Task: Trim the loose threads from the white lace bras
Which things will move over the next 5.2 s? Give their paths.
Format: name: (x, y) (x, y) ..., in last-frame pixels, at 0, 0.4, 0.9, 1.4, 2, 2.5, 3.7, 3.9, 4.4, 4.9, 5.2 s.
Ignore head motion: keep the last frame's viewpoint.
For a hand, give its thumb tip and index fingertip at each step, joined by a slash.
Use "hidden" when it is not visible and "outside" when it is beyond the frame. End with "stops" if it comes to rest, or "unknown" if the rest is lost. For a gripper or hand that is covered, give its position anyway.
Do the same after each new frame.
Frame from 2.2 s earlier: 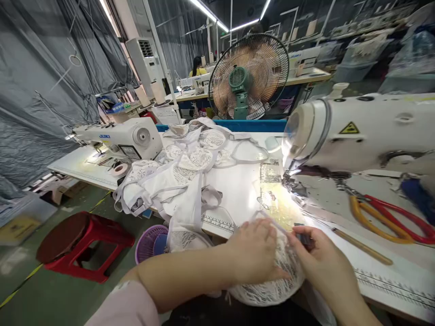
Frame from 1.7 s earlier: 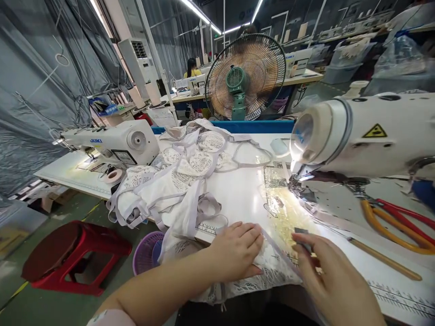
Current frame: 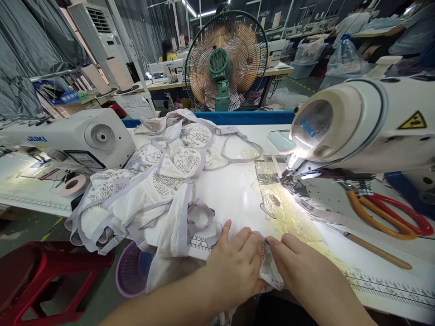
white lace bra: (268, 269) (269, 270) (269, 270) (263, 273) (248, 253) (260, 265) (271, 269) stops
small dark thread snips: (266, 242) (266, 239) (268, 243) (284, 272) (273, 241) hidden (244, 221) (247, 216) (255, 206) (248, 216) (243, 218)
left hand: (270, 282)/(263, 243) (270, 283)/(262, 241) (269, 282)/(262, 243) (274, 291)/(256, 243) (276, 306)/(266, 264) (278, 295)/(259, 244) (281, 295)/(262, 243) stops
right hand: (283, 251)/(273, 252) (275, 245)/(269, 243) (280, 252)/(272, 251) (293, 278)/(283, 277) (275, 245)/(270, 245) unknown

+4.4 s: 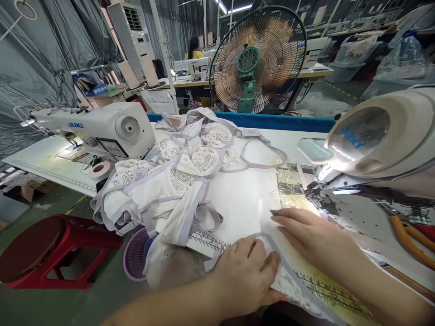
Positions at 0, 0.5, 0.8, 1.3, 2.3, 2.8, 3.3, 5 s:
white lace bra: (285, 281) (285, 280) (286, 280) (287, 281) (286, 281) (280, 280) (265, 283) (269, 277)
small dark thread snips: (274, 213) (265, 222) (259, 223) (263, 221) (264, 220) (272, 230) (271, 235) (272, 229)
left hand: (295, 310)/(278, 253) (295, 308)/(278, 252) (295, 308)/(279, 251) (296, 308)/(279, 252) (296, 307)/(280, 253) (271, 266)/(266, 250) (258, 238)/(259, 242) (249, 242)/(259, 243)
right hand: (288, 223)/(275, 222) (274, 228)/(277, 240) (270, 231)/(271, 242) (270, 226)/(274, 238) (272, 227)/(276, 240) (273, 234)/(276, 243) (268, 240)/(270, 248) (278, 239)/(271, 245)

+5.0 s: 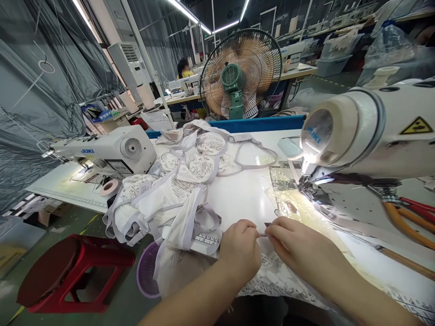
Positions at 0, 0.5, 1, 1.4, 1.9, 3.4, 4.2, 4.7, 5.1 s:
small dark thread snips: (268, 225) (261, 228) (265, 227) (269, 226) (276, 235) (298, 223) (266, 234) (281, 225) (286, 243)
left hand: (249, 240)/(258, 241) (254, 245)/(260, 244) (253, 246)/(260, 243) (257, 239)/(258, 236) (264, 244)/(263, 246) (261, 243)/(260, 250) (258, 242)/(258, 255) (261, 242)/(262, 244) (257, 237)/(264, 238)

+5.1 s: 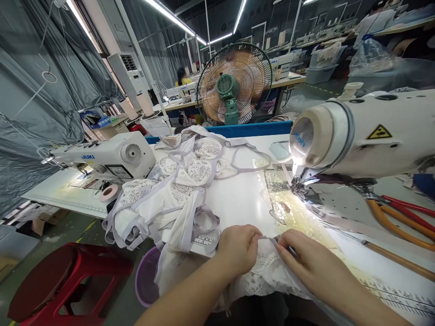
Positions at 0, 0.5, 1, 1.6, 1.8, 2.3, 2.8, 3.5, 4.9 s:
white lace bra: (265, 270) (260, 277) (284, 275) (279, 277) (276, 287) (272, 286) (274, 273) (271, 278) (275, 277)
small dark thread snips: (281, 242) (267, 227) (266, 221) (289, 239) (298, 245) (284, 245) (268, 229) (266, 235) (281, 252)
left hand: (254, 237)/(261, 238) (246, 233)/(242, 226) (294, 290)/(270, 246) (290, 288)/(269, 241) (286, 279)/(266, 239) (282, 281)/(269, 241) (280, 292)/(268, 244) (276, 292)/(273, 252) (276, 293)/(277, 254)
right hand: (278, 245)/(287, 258) (265, 230)/(268, 239) (264, 230)/(264, 231) unknown

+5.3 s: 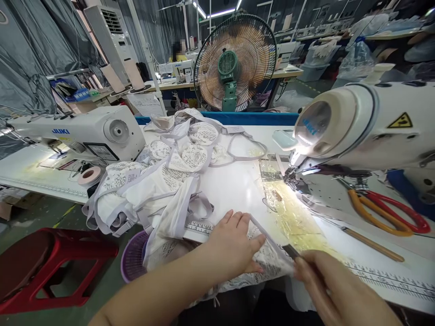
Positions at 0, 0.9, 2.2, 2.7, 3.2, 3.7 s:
white lace bra: (268, 260) (267, 253) (242, 266) stops
small dark thread snips: (291, 252) (308, 300) (259, 209) (254, 210) (267, 218) (257, 211)
left hand: (267, 273)/(264, 235) (272, 270)/(258, 231) (268, 263)/(264, 226) (267, 265)/(260, 227) (270, 265)/(266, 225) (270, 265)/(266, 225)
right hand: (294, 265)/(292, 269) (296, 296)/(280, 272) (268, 214)/(264, 221) (270, 223)/(264, 226) (285, 229)/(276, 232) (279, 225)/(271, 229)

